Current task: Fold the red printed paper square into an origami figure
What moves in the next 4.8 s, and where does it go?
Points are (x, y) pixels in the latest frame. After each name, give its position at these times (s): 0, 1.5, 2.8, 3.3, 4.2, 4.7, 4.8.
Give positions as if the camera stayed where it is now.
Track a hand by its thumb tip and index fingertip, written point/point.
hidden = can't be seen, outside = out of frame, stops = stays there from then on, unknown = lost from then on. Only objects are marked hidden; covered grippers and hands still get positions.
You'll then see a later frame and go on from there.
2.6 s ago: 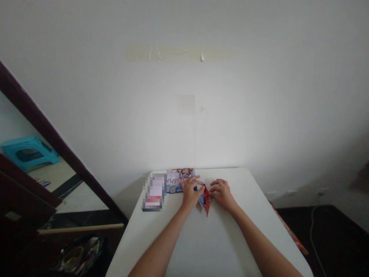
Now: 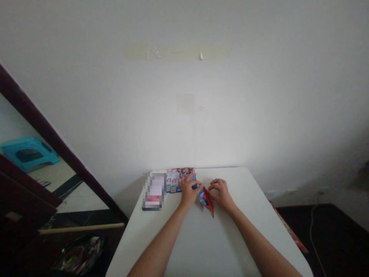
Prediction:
red printed origami paper: (206, 200) (202, 197) (208, 192) stops
left hand: (202, 185)/(202, 185) (199, 181)/(200, 181) (201, 191)/(202, 188) stops

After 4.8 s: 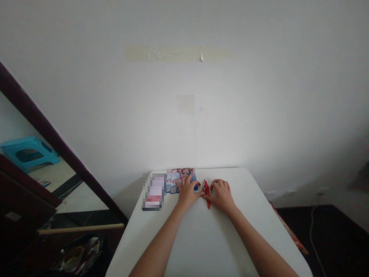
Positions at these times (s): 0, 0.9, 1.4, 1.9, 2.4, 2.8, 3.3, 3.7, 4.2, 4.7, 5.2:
left hand: (203, 194)/(199, 186) (203, 194)/(199, 186) (203, 195)/(199, 186) (203, 194)/(200, 187) (204, 194)/(200, 185) (204, 196)/(200, 186) (201, 192)/(202, 190) stops
right hand: (205, 196)/(210, 190) (211, 209)/(211, 190) (210, 194)/(210, 186) (209, 188)/(207, 185) (209, 184)/(208, 185) (210, 187)/(209, 187) (212, 190)/(210, 189) (212, 190)/(210, 189) (210, 190)/(209, 189) (211, 190)/(210, 190) (208, 193)/(209, 191)

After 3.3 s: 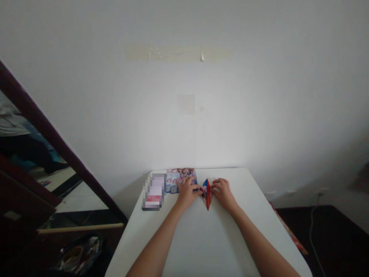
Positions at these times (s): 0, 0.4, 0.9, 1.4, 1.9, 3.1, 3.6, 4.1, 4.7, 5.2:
right hand: (211, 190)/(210, 189) (211, 190)/(209, 189) (210, 190)/(209, 189) (211, 190)/(210, 190) (208, 193)/(209, 191) (207, 197)/(208, 195) stops

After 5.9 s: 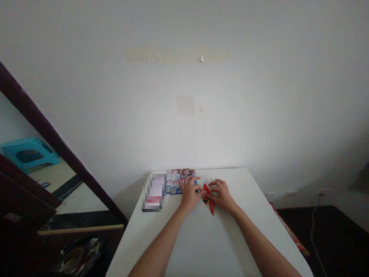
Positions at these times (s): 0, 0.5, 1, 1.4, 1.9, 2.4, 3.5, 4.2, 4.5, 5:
red printed origami paper: (208, 198) (208, 197) (208, 193) stops
left hand: (204, 193)/(203, 193) (205, 193)/(203, 194) (201, 192)/(202, 189) (203, 194)/(204, 192) (203, 194)/(204, 192) (206, 202)/(204, 193) (206, 200)/(203, 190) (204, 193)/(204, 192) stops
right hand: (207, 196)/(209, 195) (208, 194)/(209, 193) (212, 190)/(211, 189) (211, 191)/(210, 190) (211, 192)/(209, 190) (210, 198)/(209, 191) (212, 203)/(209, 190) (212, 192)/(210, 190) stops

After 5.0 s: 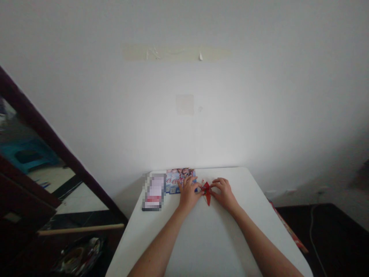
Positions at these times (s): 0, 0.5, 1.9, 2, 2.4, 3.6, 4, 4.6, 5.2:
left hand: (203, 193)/(203, 189) (202, 194)/(202, 194) (205, 190)/(202, 190) (205, 191)/(202, 190) (202, 190)/(202, 189) (205, 197)/(204, 188) (205, 196)/(203, 190) (207, 205)/(203, 190) (204, 197)/(203, 190)
right hand: (211, 191)/(209, 187) (212, 195)/(209, 193) (208, 189)/(209, 188) (207, 189)/(209, 187) (209, 189)/(208, 187) (210, 194)/(208, 189) (210, 193)/(209, 189) (210, 199)/(209, 188) (209, 203)/(209, 188)

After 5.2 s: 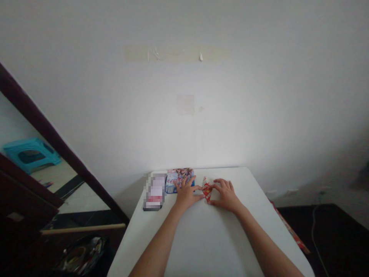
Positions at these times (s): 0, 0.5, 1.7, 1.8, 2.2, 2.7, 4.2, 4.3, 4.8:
left hand: (204, 197)/(203, 190) (204, 195)/(204, 188) (203, 193)/(203, 189) (202, 192)/(203, 189) stops
right hand: (209, 203)/(209, 188) (214, 192)/(210, 188) (211, 190)/(210, 188) (211, 191)/(209, 189) (212, 191)/(210, 190) (211, 188)/(211, 188) stops

